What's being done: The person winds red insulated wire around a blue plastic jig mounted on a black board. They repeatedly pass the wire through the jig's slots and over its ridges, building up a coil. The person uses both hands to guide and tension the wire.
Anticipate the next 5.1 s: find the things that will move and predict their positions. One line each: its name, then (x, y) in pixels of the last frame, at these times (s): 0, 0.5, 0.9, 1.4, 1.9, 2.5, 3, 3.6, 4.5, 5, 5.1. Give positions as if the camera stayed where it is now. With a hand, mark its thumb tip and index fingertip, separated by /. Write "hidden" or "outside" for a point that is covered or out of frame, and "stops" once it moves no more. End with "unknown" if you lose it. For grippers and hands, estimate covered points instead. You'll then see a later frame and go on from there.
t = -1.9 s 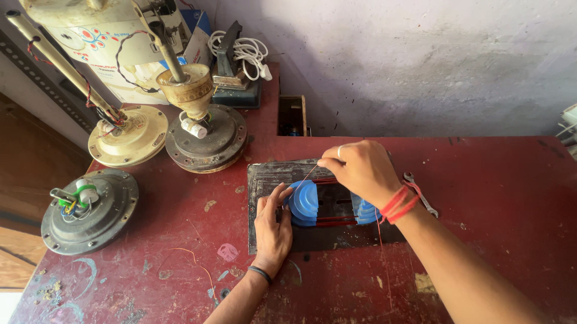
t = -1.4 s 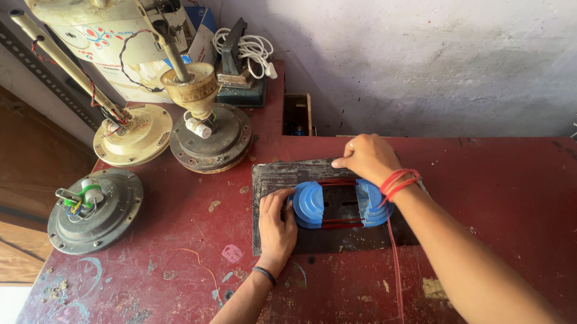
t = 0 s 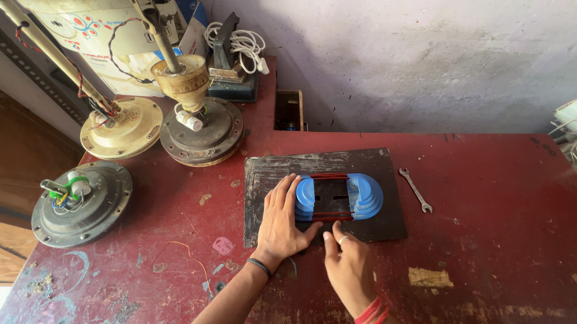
red insulated wire: (332, 216) (331, 217) (334, 218) (334, 219) (331, 216) (322, 167) (330, 176) (332, 176) (330, 219) stops
left hand: (317, 226)/(297, 176) (329, 231)/(294, 176) (331, 226)/(295, 178) (308, 225)/(296, 182) (293, 217)/(287, 182) (283, 199)/(283, 183) (281, 197)/(280, 185) (314, 220)/(296, 176) (327, 234)/(293, 177) (308, 222)/(292, 180) (306, 222)/(292, 184)
right hand: (328, 234)/(335, 220) (293, 256)/(312, 241) (287, 260)/(309, 260) (288, 260)/(292, 245) (316, 250)/(308, 257) (340, 160)/(341, 156) (331, 154)/(345, 150) (380, 185)/(380, 183) (309, 247)/(315, 234) (286, 254)/(290, 239) (289, 252)/(292, 240)

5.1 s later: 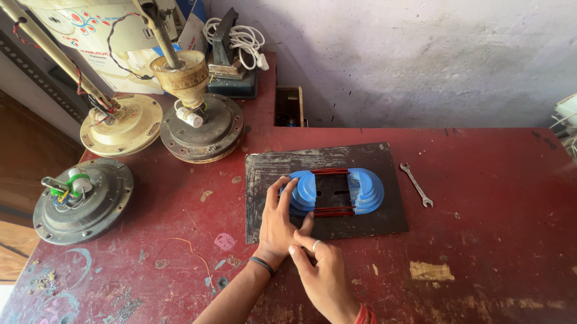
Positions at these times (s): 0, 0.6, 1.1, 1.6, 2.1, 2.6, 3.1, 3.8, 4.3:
red insulated wire: (334, 212) (334, 211) (326, 177) (332, 170) (332, 171) (332, 171) (335, 211) stops
left hand: (309, 217)/(294, 179) (299, 212)/(289, 179) (288, 203)/(288, 179) (283, 192)/(284, 179) (283, 197)/(288, 180) (305, 216)/(297, 172) (311, 215)/(300, 173) (334, 227)/(296, 172) (315, 217)/(297, 175)
right hand: (292, 247)/(295, 235) (310, 247)/(303, 246) (340, 180)/(336, 180) (332, 140)/(339, 137) (348, 155)/(359, 153) (384, 181)/(385, 175) (369, 213)/(369, 210) (307, 247)/(308, 232) (298, 244)/(298, 230)

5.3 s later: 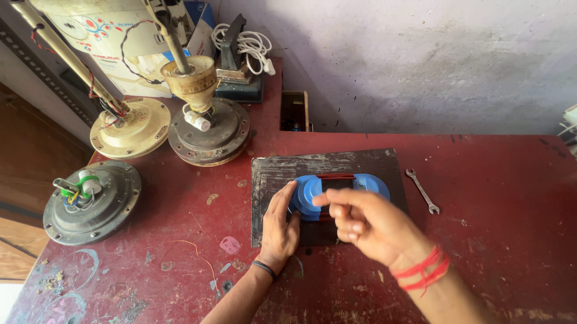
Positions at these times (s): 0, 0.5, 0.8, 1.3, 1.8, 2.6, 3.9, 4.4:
blue plastic winding jig on black board: (332, 185) (338, 199) (337, 199) (341, 200) (341, 200) (340, 200) (332, 191) (330, 190)
red insulated wire: (335, 176) (313, 164) (335, 178) (337, 179) (336, 178) (338, 220) (333, 210) (332, 209)
left hand: (293, 214)/(293, 181) (288, 198)/(290, 180) (287, 196)/(292, 183) (317, 221)/(304, 178) (319, 220)/(305, 178) (318, 219)/(303, 178) (321, 214)/(292, 172) (307, 215)/(292, 178)
right hand: (333, 196)/(320, 204) (325, 157)/(329, 155) (331, 161)/(343, 158) (371, 177)/(373, 179) (388, 195)/(391, 197) (350, 234)/(356, 221) (283, 253)/(292, 232) (284, 256)/(288, 231)

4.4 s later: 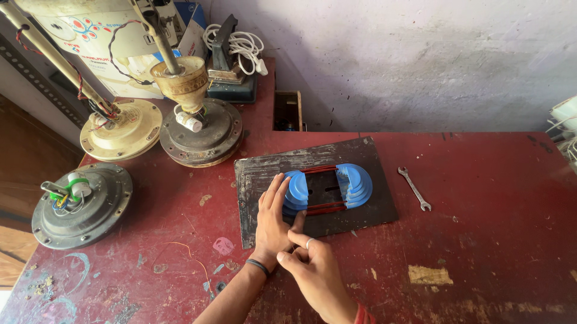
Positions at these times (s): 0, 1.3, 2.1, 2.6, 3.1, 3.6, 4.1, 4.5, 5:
red insulated wire: (326, 208) (325, 205) (318, 170) (317, 170) (322, 174) (327, 178) (323, 176) (327, 176) (328, 216)
left hand: (302, 214)/(287, 178) (284, 205)/(283, 181) (277, 197)/(282, 183) (273, 190)/(270, 183) (273, 192)/(279, 182) (279, 205)/(288, 174) (310, 215)/(287, 174) (303, 222)/(289, 178) (303, 220)/(286, 176)
right hand: (280, 255)/(283, 231) (300, 228)/(290, 236) (314, 155)/(324, 150) (318, 159)/(333, 160) (345, 168)/(350, 167) (371, 179)/(377, 189) (375, 179)/(384, 179) (378, 181)/(380, 182) (376, 200)/(376, 196)

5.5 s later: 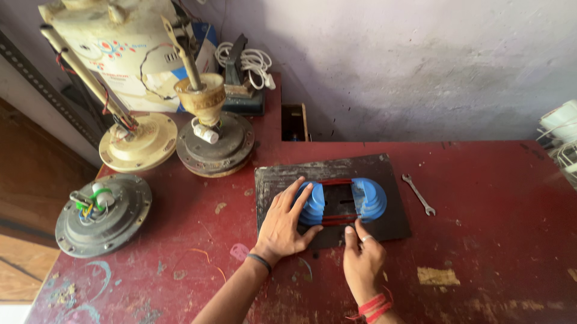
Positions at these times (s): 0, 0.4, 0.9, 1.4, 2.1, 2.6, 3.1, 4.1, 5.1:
red insulated wire: (339, 220) (340, 220) (339, 222) (341, 220) (344, 218) (328, 171) (335, 182) (337, 183) (343, 221)
left hand: (319, 230)/(309, 182) (325, 237)/(310, 186) (316, 227)/(313, 190) (308, 225)/(308, 190) (296, 212)/(295, 177) (290, 203)/(290, 179) (291, 201)/(293, 182) (302, 223)/(298, 179) (322, 224)/(307, 182)
right hand: (349, 227)/(359, 218) (313, 243)/(319, 230) (289, 257)/(296, 238) (312, 265)/(311, 250) (318, 243)/(306, 252) (342, 163)/(345, 158) (346, 163)/(352, 164) (354, 167)/(365, 166) (378, 218)/(380, 213)

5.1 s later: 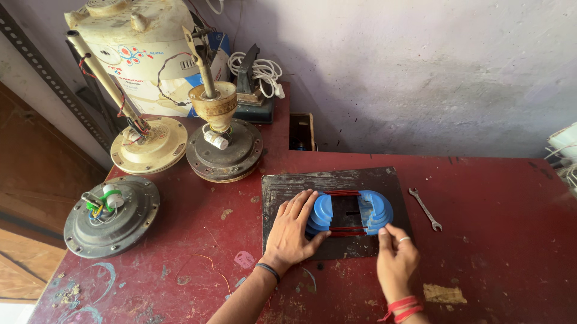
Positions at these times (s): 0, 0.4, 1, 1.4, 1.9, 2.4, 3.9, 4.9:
red insulated wire: (347, 231) (348, 230) (347, 229) (348, 229) (346, 230) (348, 231) (344, 192) (345, 192)
left hand: (328, 233)/(314, 191) (334, 245)/(318, 191) (342, 247)/(315, 190) (332, 240)/(316, 192) (315, 234)/(315, 193) (313, 232)/(311, 194) (299, 206)/(302, 200) (330, 233)/(311, 191)
right hand: (383, 229)/(385, 225) (337, 250)/(343, 237) (319, 265)/(326, 248) (292, 280)/(300, 261) (282, 287)/(289, 261) (286, 280)/(282, 261) (365, 183)/(376, 184) (389, 196)/(388, 198)

